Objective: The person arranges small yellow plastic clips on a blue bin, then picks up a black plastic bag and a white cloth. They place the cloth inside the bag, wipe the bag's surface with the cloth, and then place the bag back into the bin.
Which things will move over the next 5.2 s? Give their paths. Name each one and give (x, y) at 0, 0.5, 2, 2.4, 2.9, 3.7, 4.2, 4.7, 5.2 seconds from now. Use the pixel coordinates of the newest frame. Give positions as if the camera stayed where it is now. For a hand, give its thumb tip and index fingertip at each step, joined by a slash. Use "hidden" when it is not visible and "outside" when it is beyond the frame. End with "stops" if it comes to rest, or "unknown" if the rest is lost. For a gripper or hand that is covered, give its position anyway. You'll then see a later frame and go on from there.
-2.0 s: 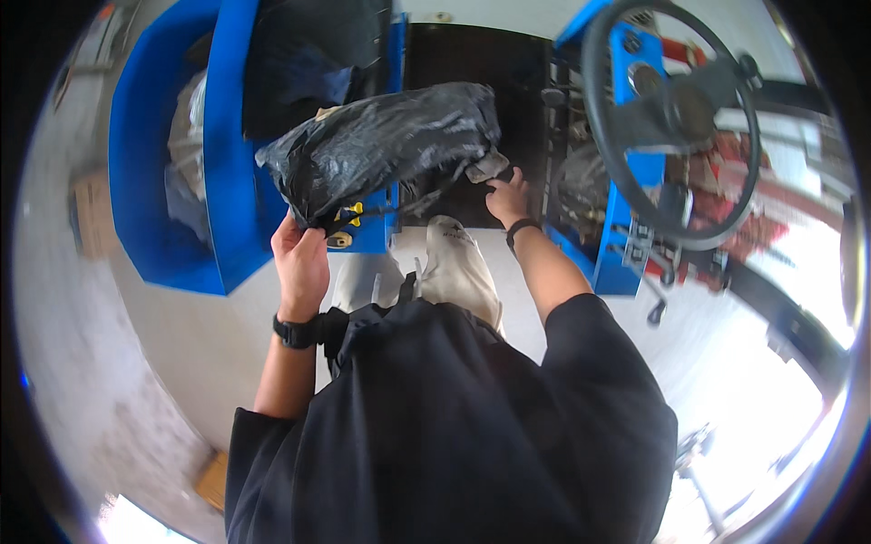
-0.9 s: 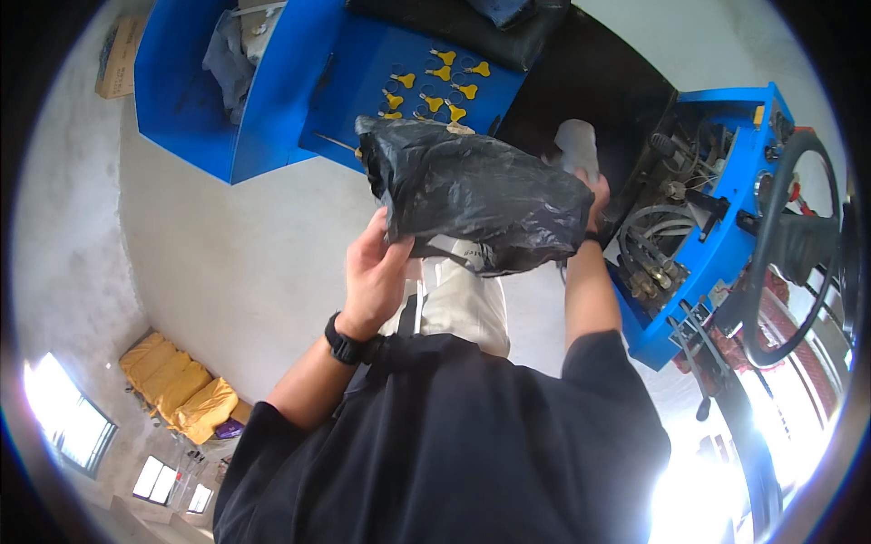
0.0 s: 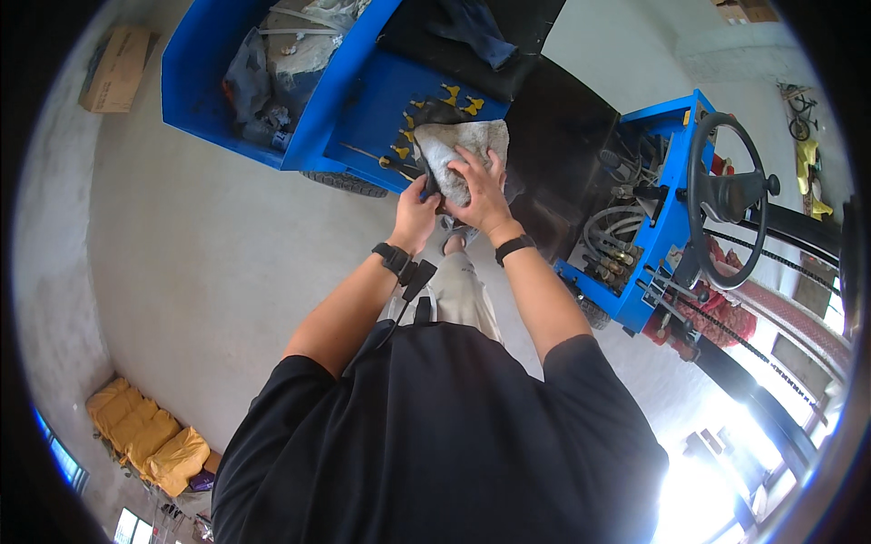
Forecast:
black plastic bag: (427, 129) (447, 151) (310, 167) (363, 157) (301, 188) (139, 217) (116, 231) (99, 225) (95, 50)
white cloth: (460, 154) (538, 173) (298, 94) (267, 144) (254, 96) (182, 35) (114, 75) (109, 41) outside
left hand: (439, 195)/(442, 176) (420, 188)/(428, 175) (271, 206)/(286, 195) (276, 213)/(292, 202) (263, 223)/(278, 214) (124, 271)/(131, 257) (98, 266)/(104, 253) (87, 221)/(91, 222) (111, 42)/(111, 43)
right hand: (446, 199)/(449, 168) (546, 192)/(570, 182) (324, 85)/(290, 54) (272, 182)/(258, 178) (279, 129)/(247, 131) (209, 64)/(175, 59) (123, 91)/(109, 84) (119, 34)/(119, 21) outside

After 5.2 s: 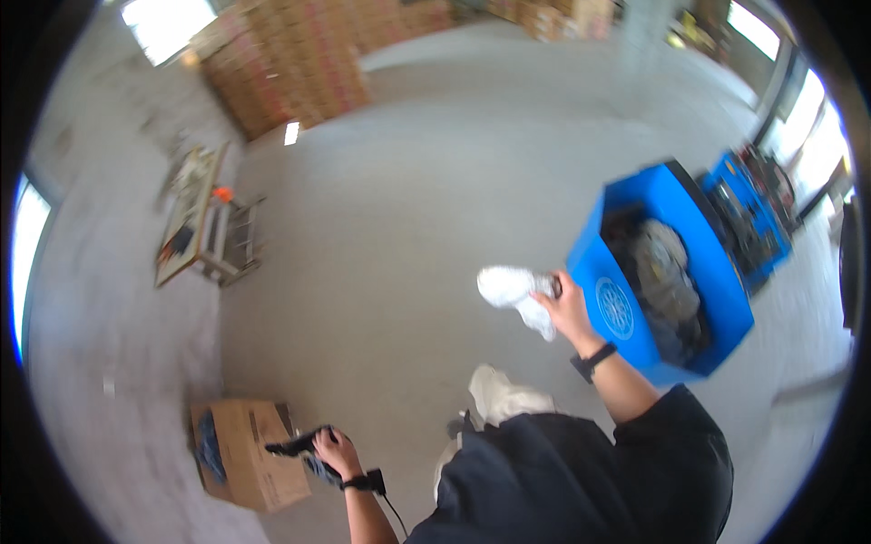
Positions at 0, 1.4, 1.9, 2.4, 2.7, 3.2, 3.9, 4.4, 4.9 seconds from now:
black plastic bag: (302, 447) (514, 139) (619, 131) (690, 160) (689, 180) (688, 171) (681, 152) (689, 155) (696, 160)
white cloth: (520, 295) (572, 153) (649, 144) (690, 148) (658, 139) (635, 163) (638, 150) (635, 156) (648, 156)
left hand: (335, 431)/(332, 432) (488, 103)/(497, 110) (595, 93)/(603, 95) (681, 124)/(685, 132) (676, 162)/(677, 165) (677, 152)/(676, 156) (666, 144)/(673, 144) (689, 138)/(693, 142) (706, 153)/(703, 156)
right hand: (535, 292)/(547, 278) (592, 152)/(593, 161) (659, 146)/(660, 155) (688, 144)/(692, 153) (665, 148)/(678, 147) (655, 174)/(668, 180) (650, 158)/(663, 158) (650, 166)/(668, 164) (666, 166)/(674, 167)

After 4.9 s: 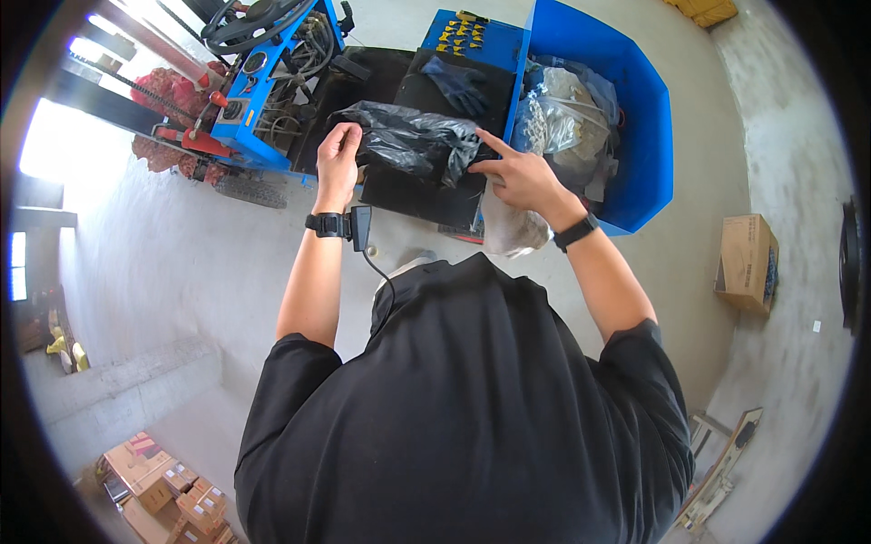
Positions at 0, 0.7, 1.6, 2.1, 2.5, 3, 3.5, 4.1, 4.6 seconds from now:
black plastic bag: (411, 139) (410, 115) (390, 113) (395, 130) (390, 130) (374, 146) (379, 128) (398, 136) (407, 169)
white cloth: (512, 222) (458, 201) (437, 205) (445, 214) (455, 218) (456, 258) (427, 241) (439, 228) (460, 246)
left hand: (359, 128)/(364, 133) (370, 126)/(359, 125) (402, 144)/(414, 130) (337, 111)/(341, 103) (272, 102)/(279, 99) (317, 150)/(316, 155) (368, 155)/(364, 168) (369, 139)/(358, 144) (348, 171)/(346, 179)
right hand: (500, 184)/(478, 171) (444, 160)/(441, 136) (430, 157)/(431, 134) (449, 165)/(451, 141) (465, 172)/(473, 140) (441, 211)/(413, 182) (420, 197)/(400, 167) (461, 197)/(459, 184) (482, 248)/(487, 237)

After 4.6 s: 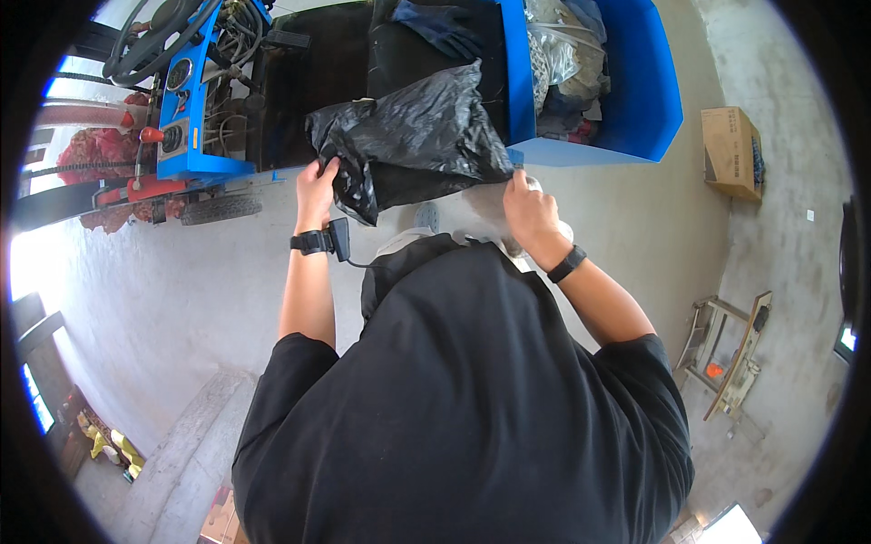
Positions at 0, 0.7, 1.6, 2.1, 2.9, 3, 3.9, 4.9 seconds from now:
black plastic bag: (411, 136) (418, 124) (372, 113) (400, 106) (402, 104) (404, 103) (393, 117) (416, 122)
white cloth: (493, 207) (530, 174) (517, 141) (514, 171) (496, 190) (496, 189) (494, 192) (612, 174)
left hand: (338, 157)/(337, 166) (339, 104)/(320, 78) (283, 110)/(278, 105) (289, 110)/(271, 135) (345, 153)/(350, 151) (351, 153)/(353, 150) (352, 168)/(344, 153) (337, 103)/(333, 78)
right hand: (518, 203)/(519, 190) (529, 106)/(524, 82) (510, 79)/(512, 79) (502, 118)/(504, 116) (492, 143)/(500, 131) (495, 140)/(504, 129) (496, 148)/(496, 149) (635, 111)/(660, 110)

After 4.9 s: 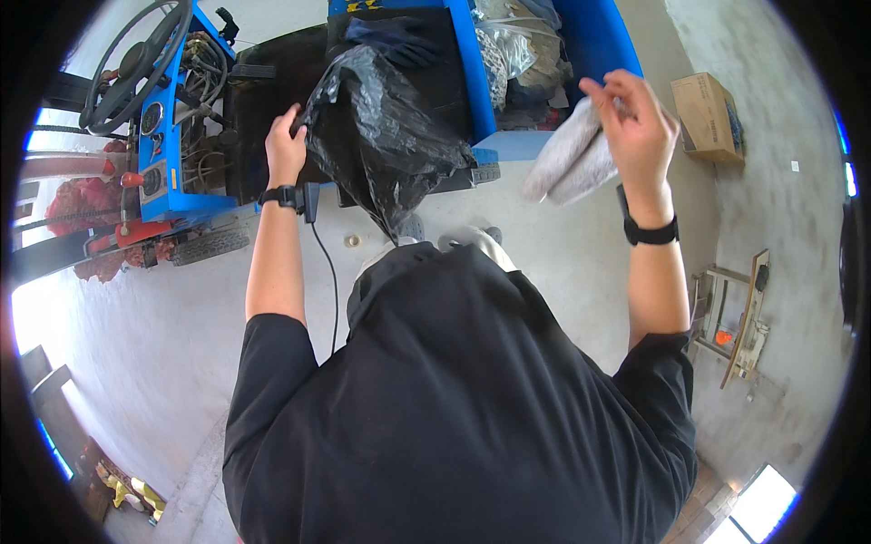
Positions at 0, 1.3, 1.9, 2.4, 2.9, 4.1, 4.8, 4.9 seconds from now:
black plastic bag: (384, 136) (397, 136) (392, 124) (388, 120) (386, 117) (379, 118) stops
white cloth: (576, 154) (495, 106) stops
torn strip of black plastic: hidden hidden hidden hidden hidden (315, 88) (325, 71) (324, 58)
left hand: (304, 127)/(298, 104) (359, 199)/(360, 203) (338, 185)/(327, 179) (380, 204)/(378, 172) (377, 193)/(370, 160) (305, 66)/(307, 63) (319, 34)/(318, 37) (323, 24)/(321, 27)
right hand: (585, 85)/(610, 79) (480, 175)/(479, 178) (463, 184)/(466, 183) (440, 196)/(432, 161) (424, 203)/(413, 165) (442, 203)/(410, 172) (442, 210)/(411, 170) (441, 212)/(412, 169)

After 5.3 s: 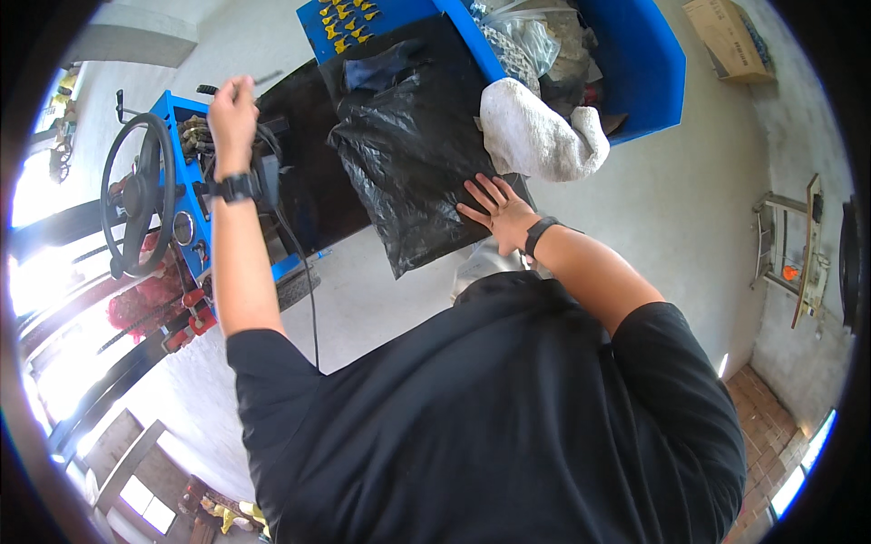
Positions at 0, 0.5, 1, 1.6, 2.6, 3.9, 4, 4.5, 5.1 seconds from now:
black plastic bag: (412, 170) (414, 173) (429, 172) (429, 172) (429, 172) (429, 172) (429, 172) (429, 157) (441, 187)
white cloth: (538, 133) (538, 133) (538, 133) (580, 131) (414, 409) (375, 262) (390, 237) (398, 201) (387, 115)
torn strip of black plastic: (265, 79) (378, 304) (446, 293) (446, 293) (446, 293) hidden hidden hidden hidden
left hand: (248, 80)/(252, 88) (382, 325)/(374, 318) (409, 320)/(404, 314) (438, 356)/(432, 349) (420, 408)/(395, 391) (344, 271)/(382, 239) (345, 248)/(391, 221) (412, 236)/(393, 217) (426, 236)/(410, 226)
right hand: (501, 245)/(463, 205) (500, 246)/(460, 202) (502, 203)/(471, 185) (601, 109)/(601, 86) (423, 419)/(400, 401) (375, 308)/(360, 214) (396, 264)/(376, 198) (404, 216)/(371, 211) (402, 120)/(366, 104)

